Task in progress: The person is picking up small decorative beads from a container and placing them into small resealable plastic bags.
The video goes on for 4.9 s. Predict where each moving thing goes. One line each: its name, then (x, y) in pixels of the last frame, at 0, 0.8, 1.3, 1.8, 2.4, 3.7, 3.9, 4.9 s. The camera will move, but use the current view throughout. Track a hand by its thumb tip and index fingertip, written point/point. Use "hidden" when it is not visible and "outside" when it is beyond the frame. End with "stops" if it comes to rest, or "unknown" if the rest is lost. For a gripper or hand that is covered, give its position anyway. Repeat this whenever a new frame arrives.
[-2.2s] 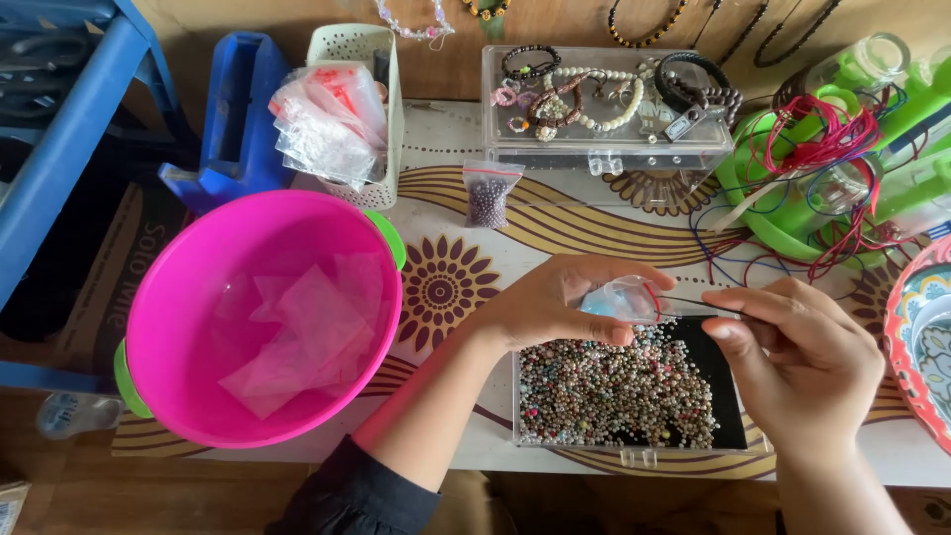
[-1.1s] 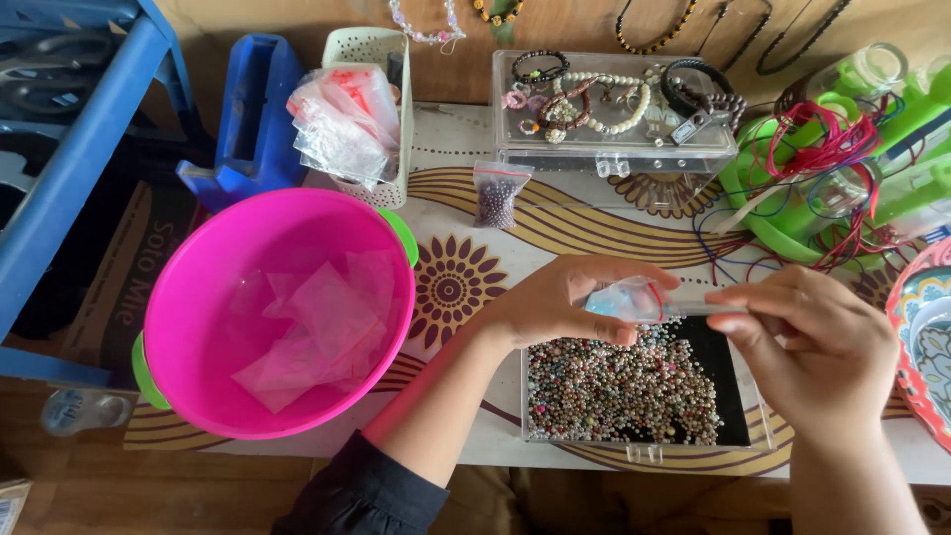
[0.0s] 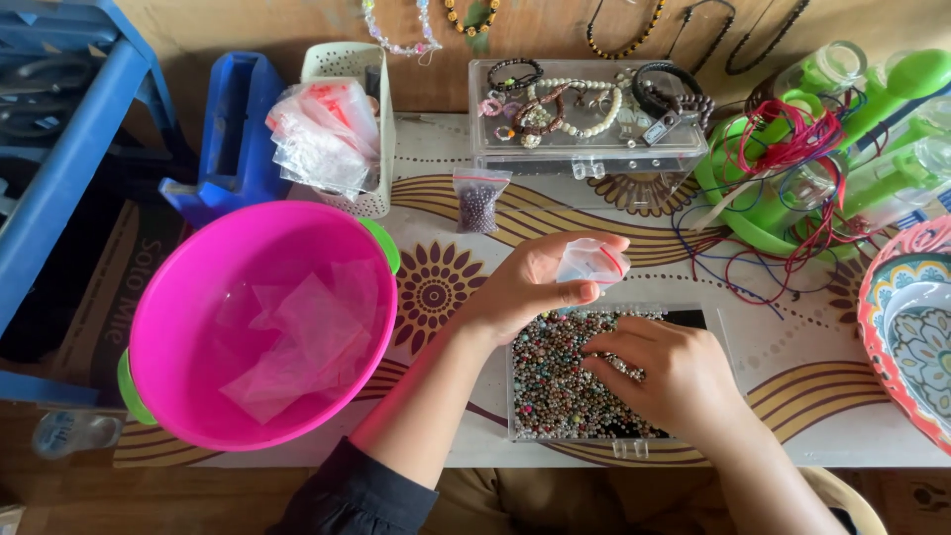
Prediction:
black tweezers: hidden hidden hidden hidden (568, 378) hidden hidden (695, 374)
right hand: (594, 361)/(594, 352) (633, 356)/(634, 340) (596, 373)/(597, 357) (582, 375)/(581, 361) (548, 381)/(547, 366) (604, 402)/(590, 379) (615, 371)/(606, 360) (667, 372)/(664, 354)

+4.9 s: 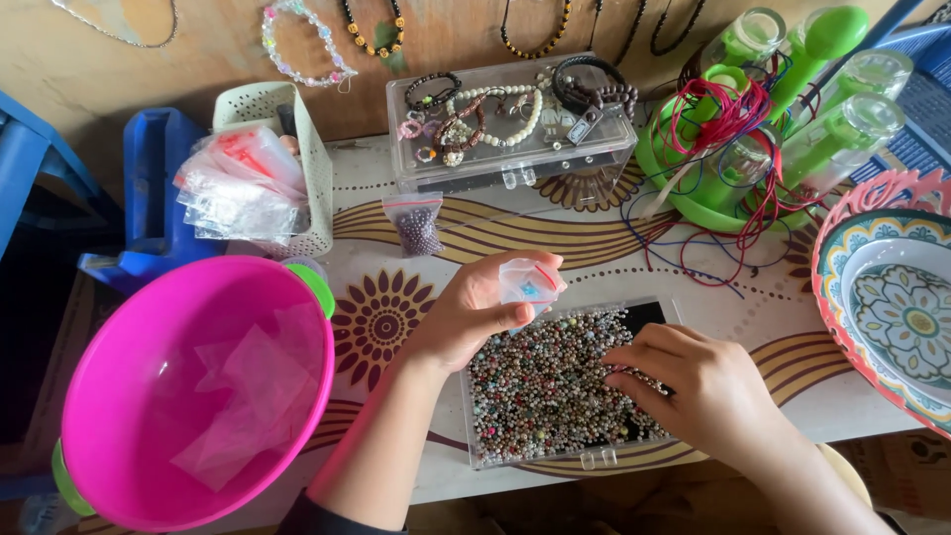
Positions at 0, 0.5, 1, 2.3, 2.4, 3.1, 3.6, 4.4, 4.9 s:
small clear zip bag of blue beads: (528, 285) (539, 302) (528, 305) (500, 285) (489, 284) (476, 280) (491, 305) (495, 308) (489, 323)
black tweezers: (642, 377) (658, 353) (633, 315) (600, 301) (612, 306) (633, 361) (622, 343) (634, 342) (671, 378)
left hand: (532, 318)/(552, 264) (541, 343)/(564, 278) (541, 323)/(563, 275) (497, 287)/(534, 245) (482, 277)/(520, 236) (461, 274)/(509, 229) (476, 311)/(525, 264) (481, 325)/(535, 272) (458, 330)/(511, 266)
right hand: (614, 378)/(609, 359) (637, 367)/(637, 347) (629, 329)/(630, 305) (594, 319)/(603, 301) (605, 324)/(611, 308) (616, 375)/(624, 361) (608, 358)/(615, 342) (607, 359)/(613, 344) (640, 377)/(639, 358)

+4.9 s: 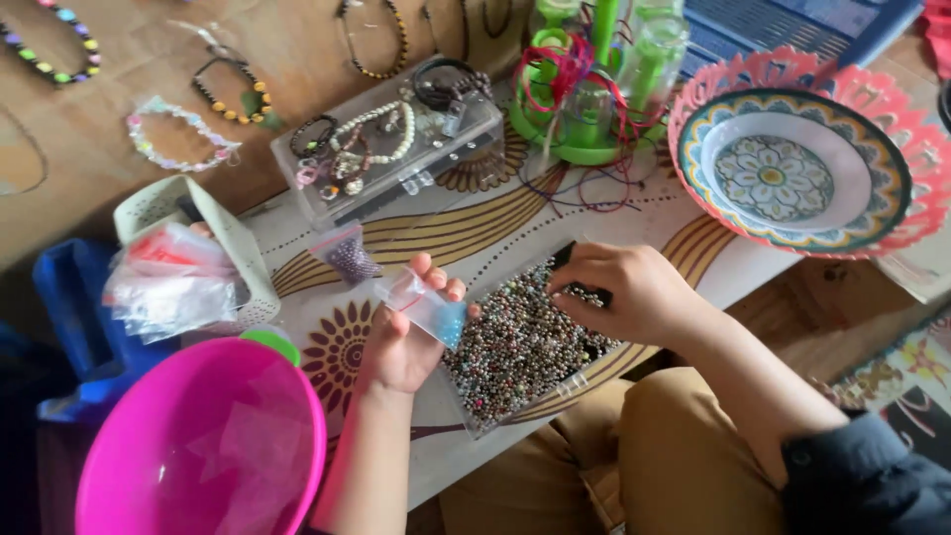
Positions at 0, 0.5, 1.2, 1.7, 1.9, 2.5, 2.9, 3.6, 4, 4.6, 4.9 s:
small clear zip bag of blue beads: (423, 308) (418, 290) (447, 272) (420, 283) (425, 287) (422, 284) (415, 282) stops
black tweezers: (581, 291) (569, 291) (572, 284) (560, 264) (551, 287) (505, 297) (550, 330) (505, 298) (484, 308) stops
left hand: (398, 323)/(424, 255) (413, 311)/(431, 262) (465, 296)/(465, 254) (437, 296)/(436, 260) (444, 301)/(444, 265) (433, 299)/(442, 264) (424, 299)/(435, 263) (414, 294)/(432, 260) (416, 292)/(433, 261) stops
right hand: (557, 300)/(553, 287) (553, 318)/(551, 294) (570, 293)/(552, 280) (559, 280)/(555, 266) (542, 300)/(541, 290) (502, 308)/(490, 295) (537, 344)/(520, 344) (492, 310)/(489, 294) (475, 317)/(469, 304) stops

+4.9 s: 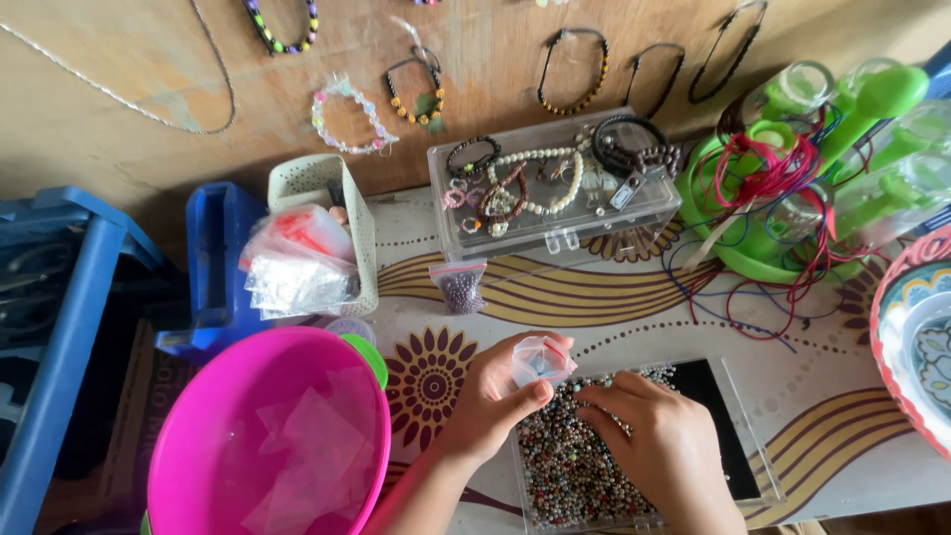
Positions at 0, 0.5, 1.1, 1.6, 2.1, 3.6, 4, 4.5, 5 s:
small clear zip bag of blue beads: (541, 363) (571, 405) (542, 362) (532, 356) (526, 355) (533, 364) (536, 364) (536, 363) (585, 430)
black tweezers: (602, 412) (667, 423) (712, 412) hidden hidden hidden (580, 483) (594, 482) (627, 454)
left hand: (551, 391)/(565, 343) (588, 452)/(603, 381) (548, 380)/(562, 341) (530, 369)/(549, 335) (523, 370)/(545, 333) (536, 384)/(558, 343) (540, 387)/(561, 346) (541, 387)/(560, 345) (601, 486)/(616, 424)
right hand: (585, 411)/(585, 399) (650, 427)/(661, 405) (694, 419)/(690, 409) (575, 434)/(573, 421) (604, 471)/(583, 455) (571, 514)/(550, 509) (579, 502)/(553, 457) (586, 492)/(577, 483) (630, 469)/(637, 441)

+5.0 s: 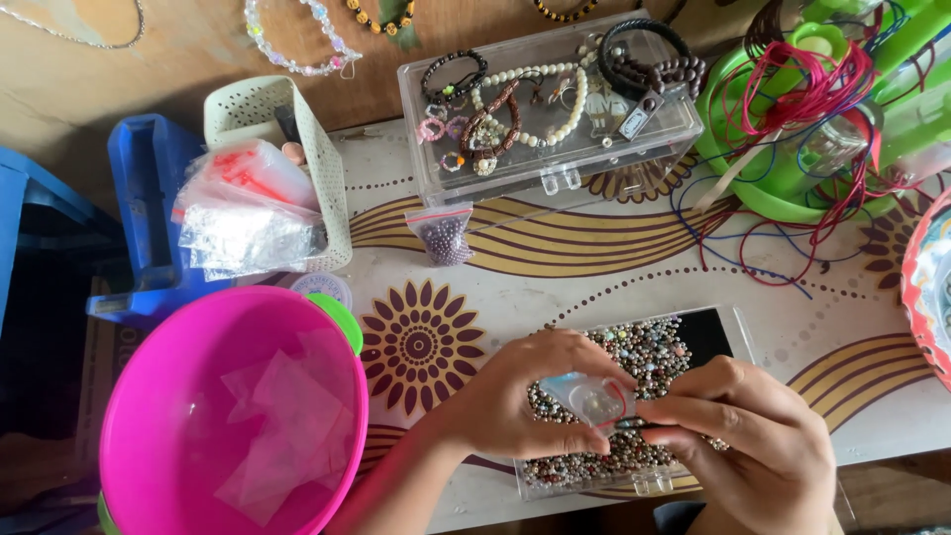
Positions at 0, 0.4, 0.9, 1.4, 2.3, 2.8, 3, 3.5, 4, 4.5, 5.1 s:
small clear zip bag of blue beads: (588, 398) (551, 334) (554, 346) (570, 373) (538, 329) (537, 330) (537, 331) (537, 331) (539, 332) (540, 334) (546, 337)
black tweezers: (636, 424) (637, 440) (615, 419) (701, 396) (577, 365) (620, 411) (649, 434) (614, 371) (590, 418) (627, 361) (666, 348)
left hand: (606, 460)/(625, 392) (552, 363)/(579, 320) (561, 392)/(582, 327) (580, 422)/(603, 361) (547, 366)/(565, 309) (547, 368)/(563, 311) (548, 371)/(564, 317) (546, 368)/(564, 311) (549, 372)/(564, 314) (552, 370)/(566, 316) (556, 377)/(575, 320)
right hand: (639, 439)/(649, 409) (625, 457)/(612, 432) (608, 434)/(587, 420) (684, 402)/(696, 371) (599, 382)/(572, 357) (647, 423)/(602, 408) (669, 444)/(631, 435) (639, 381)/(623, 364) (606, 425)/(582, 418) (638, 372)/(629, 355) (681, 362)/(670, 339)

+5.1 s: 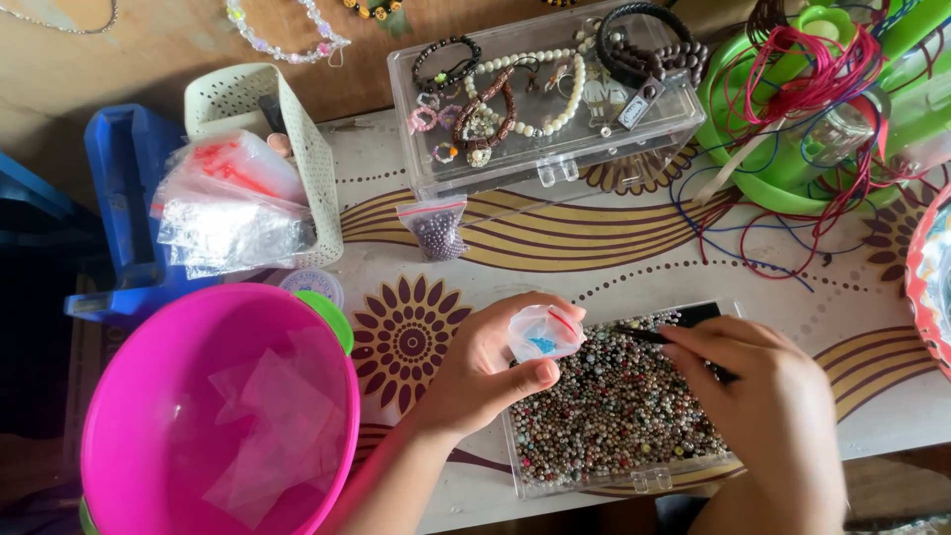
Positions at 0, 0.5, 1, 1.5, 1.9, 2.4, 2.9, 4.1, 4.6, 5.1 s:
black tweezers: (666, 342) (610, 413) (632, 391) (688, 404) (746, 395) (652, 453) (626, 415) (600, 460) (691, 373) (635, 394)
right hand: (680, 357)/(669, 333) (638, 421)/(611, 404) (655, 401)/(635, 388) (701, 417)/(684, 408) (768, 411)/(746, 390) (670, 457)/(651, 447) (630, 425)/(635, 425) (619, 466)/(605, 461) (711, 393)/(701, 371) (675, 408)/(631, 392)

